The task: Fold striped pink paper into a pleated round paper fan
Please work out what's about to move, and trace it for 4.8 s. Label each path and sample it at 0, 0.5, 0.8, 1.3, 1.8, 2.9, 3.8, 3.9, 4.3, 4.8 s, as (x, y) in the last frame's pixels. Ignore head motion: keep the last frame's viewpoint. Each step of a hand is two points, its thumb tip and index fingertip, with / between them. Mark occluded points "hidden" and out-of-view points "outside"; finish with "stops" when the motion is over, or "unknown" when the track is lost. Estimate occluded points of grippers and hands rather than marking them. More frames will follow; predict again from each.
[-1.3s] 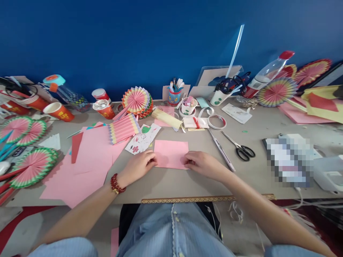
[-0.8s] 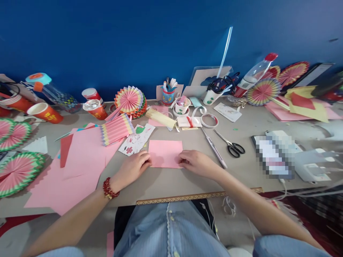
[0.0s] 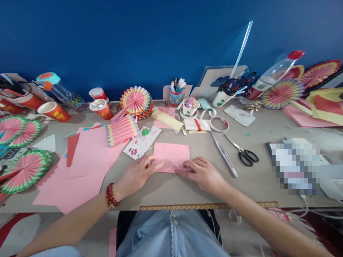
left hand: (152, 168)/(162, 165) (158, 179)/(170, 173) (165, 190)/(175, 173) (156, 201)/(163, 173) (153, 206)/(160, 175) (161, 178)/(169, 171) (156, 176)/(159, 174) (156, 176)/(160, 175) (156, 173)/(156, 174) (156, 165)/(155, 169)
right hand: (190, 170)/(177, 171) (187, 175)/(178, 172) (185, 181)/(178, 175) (192, 193)/(184, 174) (189, 203)/(184, 176) (169, 183)/(165, 181) (189, 179)/(183, 177) (187, 179)/(182, 178) (186, 175)/(182, 175) (184, 169)/(184, 171)

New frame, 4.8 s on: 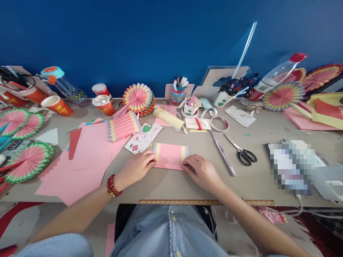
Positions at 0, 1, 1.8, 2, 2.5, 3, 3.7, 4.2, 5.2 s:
left hand: (156, 161)/(155, 165) (156, 160)/(154, 163) (156, 160)/(153, 163) (156, 160)/(152, 163) (156, 160)/(153, 164) (156, 160)/(153, 163) (157, 160)/(153, 163) (157, 160)/(154, 164) (151, 184)/(160, 165)
right hand: (183, 165)/(184, 168) (184, 163)/(184, 167) (188, 164)/(188, 167) (187, 165)/(188, 168) (187, 165)/(188, 168) (187, 166)/(189, 168) (187, 165)/(188, 168) (187, 165)/(188, 168) (199, 175)/(186, 168)

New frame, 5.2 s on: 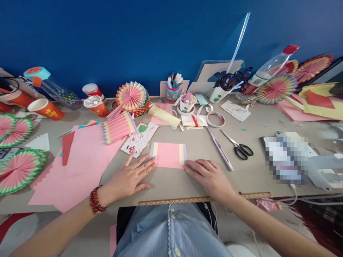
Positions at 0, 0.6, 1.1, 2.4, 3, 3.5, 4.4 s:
left hand: (150, 185)/(158, 165) (150, 185)/(155, 164) (146, 172)/(151, 164) (153, 170)/(160, 166) (154, 161)/(154, 164) (154, 159)/(152, 161) (153, 160)/(152, 164)
right hand: (198, 173)/(185, 167) (192, 169)/(185, 164) (173, 168)/(173, 165) (184, 167)/(181, 168) (180, 162)/(179, 164) stops

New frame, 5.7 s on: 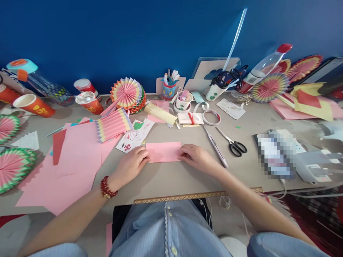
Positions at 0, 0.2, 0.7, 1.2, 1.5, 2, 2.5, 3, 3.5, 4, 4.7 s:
left hand: (149, 157)/(148, 161) (149, 157)/(148, 160) (151, 165)/(163, 160) (144, 173)/(151, 160) (145, 177)/(150, 159) (146, 171)/(150, 160) (160, 169)/(163, 163) (156, 157)/(162, 153) (147, 163)/(151, 163) (147, 159)/(148, 161) (147, 155)/(146, 160)
right hand: (181, 157)/(182, 158) (180, 156)/(180, 157) (182, 159)/(171, 158) (194, 164)/(179, 157) (185, 175)/(180, 157) (171, 161)/(169, 157) (165, 166)/(163, 168) (175, 161)/(168, 157) (181, 162)/(178, 164) (176, 158)/(176, 160) (176, 154)/(177, 158)

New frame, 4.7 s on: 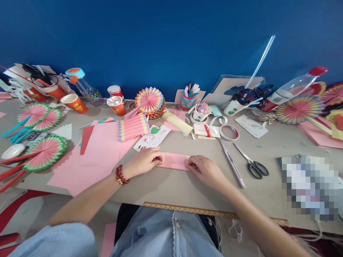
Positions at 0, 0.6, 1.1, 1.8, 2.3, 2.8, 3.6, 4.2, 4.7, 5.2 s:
left hand: (161, 160)/(160, 164) (161, 159)/(160, 163) (159, 158)/(160, 162) (158, 159)/(158, 163) (158, 159)/(158, 163) (158, 159)/(158, 163) (158, 160)/(168, 158) (155, 168)/(169, 165) (151, 170)/(163, 162) (151, 169)/(161, 162)
right hand: (189, 164)/(190, 168) (189, 164)/(191, 168) (189, 164)/(191, 168) (189, 164)/(191, 168) (192, 165)/(193, 168) (191, 165)/(194, 169) (193, 165)/(184, 164) (198, 171)/(186, 167) (204, 174)/(189, 166) (203, 172)/(191, 167)

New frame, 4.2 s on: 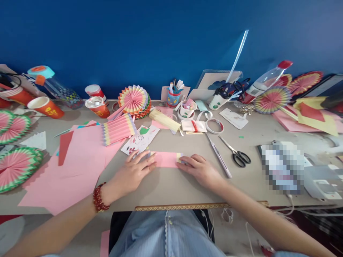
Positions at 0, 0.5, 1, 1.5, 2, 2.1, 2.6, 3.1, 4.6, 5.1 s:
pink paper with yellow and lavender striped edges: (166, 159) (165, 158) (166, 158) (165, 152) (172, 162) (170, 154) (168, 159) (166, 165) (164, 162) (164, 162)
left hand: (145, 169)/(158, 165) (140, 172)/(152, 162) (141, 170)/(151, 163) (141, 169)/(146, 161) (164, 170)/(170, 158) (159, 167)/(166, 162) (157, 162)/(159, 161) (152, 170)/(151, 172) (152, 160)/(150, 162) (151, 160)/(150, 163)
right hand: (188, 166)/(176, 164) (194, 168)/(178, 163) (192, 167)/(180, 164) (174, 165)/(174, 164) (166, 175)/(167, 170) (169, 175)/(169, 167) (181, 163)/(175, 162) (182, 172)/(178, 173) (179, 163)/(178, 166) (178, 163)/(178, 166)

